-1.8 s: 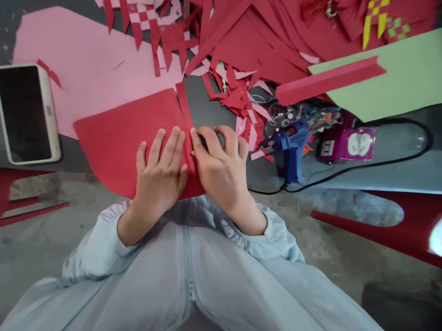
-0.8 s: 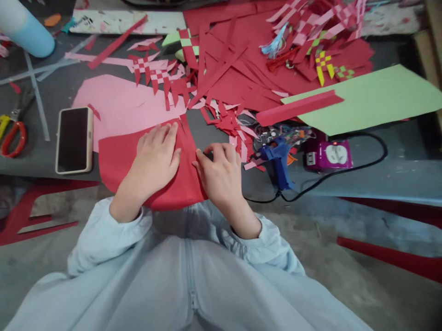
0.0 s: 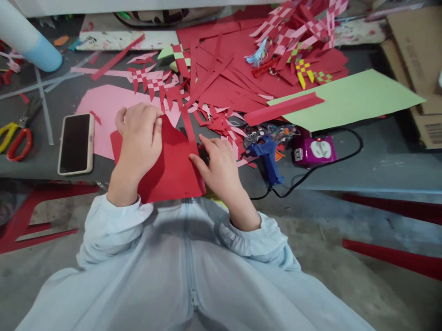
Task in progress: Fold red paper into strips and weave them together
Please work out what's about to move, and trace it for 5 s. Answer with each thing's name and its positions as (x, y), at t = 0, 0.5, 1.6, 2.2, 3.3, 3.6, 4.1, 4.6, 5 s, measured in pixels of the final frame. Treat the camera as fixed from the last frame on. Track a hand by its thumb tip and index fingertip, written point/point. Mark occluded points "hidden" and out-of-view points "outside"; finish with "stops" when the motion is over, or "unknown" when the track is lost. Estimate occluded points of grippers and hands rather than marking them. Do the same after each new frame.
red paper sheet: (166, 164) (178, 153) (200, 192) (197, 192) (195, 191) (193, 190) (191, 190) (190, 189) (191, 184)
narrow red paper strip: hidden hidden (182, 148) (186, 148) (184, 151) (183, 148) (181, 156) (171, 152) (185, 177)
left hand: (163, 119)/(170, 109) (167, 140)/(161, 94) (199, 166)/(200, 154) (196, 173)/(194, 167) (198, 172)/(198, 156) (197, 171)/(198, 157) (197, 171)/(188, 170) (200, 171)/(195, 167) (199, 173)/(190, 173)
right hand: (192, 155)/(196, 139) (206, 146)/(208, 151) (198, 165)/(202, 167) (195, 168)/(198, 171) (195, 165)/(197, 168) stops

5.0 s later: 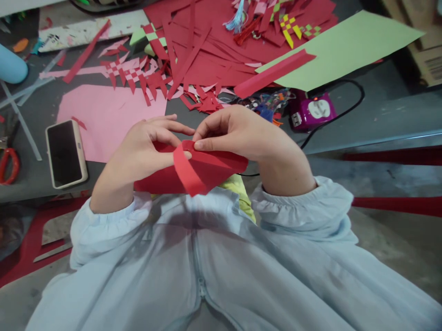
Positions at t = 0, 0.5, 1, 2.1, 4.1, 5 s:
red paper sheet: (190, 172) (191, 173) (190, 170) (183, 172) (177, 167) (149, 110)
narrow red paper strip: (182, 165) (202, 140) (184, 169) (203, 168) (212, 154) (198, 137)
left hand: (196, 158)/(186, 160) (197, 156)/(190, 159) (202, 157)/(189, 159) (200, 153)/(188, 156) (183, 131)/(178, 119) (176, 139)/(176, 149)
right hand: (191, 149)/(193, 151) (189, 147)/(193, 152) (191, 148)/(194, 150) (194, 149)/(197, 149) (196, 143)/(201, 141) (181, 132)/(186, 129)

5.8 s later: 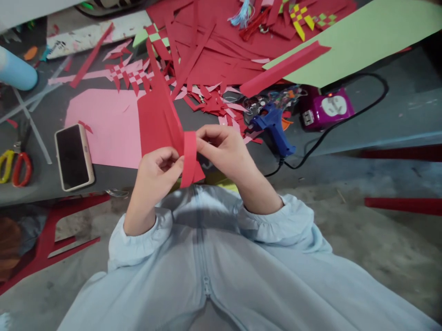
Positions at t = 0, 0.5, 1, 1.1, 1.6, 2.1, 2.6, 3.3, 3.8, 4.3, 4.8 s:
red paper sheet: (159, 120) (165, 119) (162, 123) (161, 123) (158, 119) (159, 119) (155, 119) (148, 120) (147, 121) (139, 122) (116, 126)
narrow red paper strip: (190, 152) (180, 118) (182, 119) (182, 119) (187, 131) (189, 133) (185, 135) (197, 123) (199, 120) (207, 98) (181, 48)
left hand: (189, 160)/(178, 171) (188, 162)/(183, 170) (189, 153)/(182, 166) (189, 152)/(182, 166) (192, 153)/(183, 163) (196, 155)/(184, 164) (189, 149)/(180, 160) (184, 147)/(179, 158) (183, 147)/(177, 158) (168, 147)/(164, 156) (136, 153)/(141, 161)
right hand: (183, 141)/(193, 149) (184, 157)/(194, 160) (184, 153)/(193, 155) (184, 155)/(192, 155) (184, 156)/(194, 153) (184, 159)/(195, 155) (184, 160)/(192, 156) (189, 148)/(198, 150) (209, 136)/(211, 144) (239, 107)/(233, 102) (203, 24)/(190, 32)

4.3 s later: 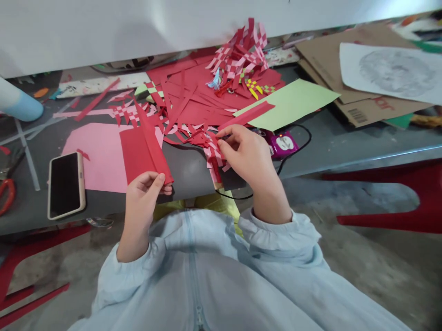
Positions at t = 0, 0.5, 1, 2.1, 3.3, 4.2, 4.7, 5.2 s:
red paper sheet: (143, 154) (123, 156) (117, 165) (138, 167) (172, 189) (145, 210) (139, 214) (143, 212)
narrow red paper strip: (197, 136) (182, 104) (167, 12) (172, 115) stops
left hand: (166, 174)/(162, 181) (139, 179)/(141, 186) (128, 188)/(133, 194) (167, 191)/(164, 199) (156, 155)/(154, 158) (124, 183)/(132, 190) (118, 184)/(125, 203) (124, 191)/(128, 190)
right hand: (221, 143)/(217, 140) (193, 93)/(184, 96) outside/(164, 4) (170, 142)/(176, 156) (193, 171)/(191, 172) (146, 182)/(137, 187) (139, 191)/(137, 197) (142, 197)/(141, 194)

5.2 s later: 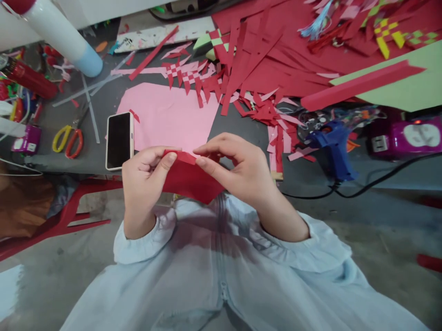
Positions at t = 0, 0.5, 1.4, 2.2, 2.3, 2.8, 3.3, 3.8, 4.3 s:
red paper sheet: (191, 178) (191, 179) (191, 182) (189, 180) (189, 178) (178, 178) (156, 197) (135, 192) (46, 118)
left hand: (175, 152)/(178, 151) (172, 157)/(178, 156) (191, 172)/(190, 171) (191, 161)/(186, 168) (191, 159)/(186, 165) (162, 147)/(161, 150) (119, 165)/(118, 167) (83, 161)/(81, 164) outside
right hand: (194, 161)/(192, 159) (192, 181)/(189, 172) (201, 173)/(194, 179) (196, 167)/(194, 173) (196, 164)/(194, 169) (207, 168)/(207, 173) (209, 184)/(211, 188) (207, 166)/(214, 170) (182, 155)/(191, 164)

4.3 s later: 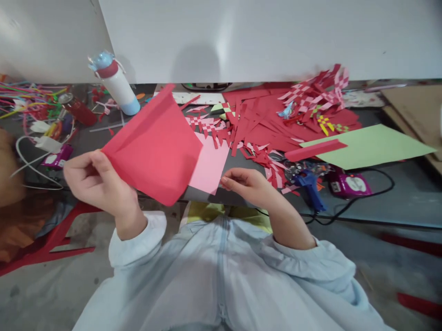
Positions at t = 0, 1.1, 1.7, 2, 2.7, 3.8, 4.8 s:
red paper sheet: (155, 150) (205, 175) (207, 171) (207, 170) (210, 163) stops
left hand: (102, 151)/(108, 162) (209, 187)/(203, 181) (205, 134)/(204, 138) (209, 135)/(208, 138) (213, 133)/(211, 133) (211, 131)/(209, 135) (207, 130)/(207, 132)
right hand: (219, 181)/(222, 188) (213, 163)/(219, 155) (207, 138)/(216, 139) (210, 129)/(213, 131) stops

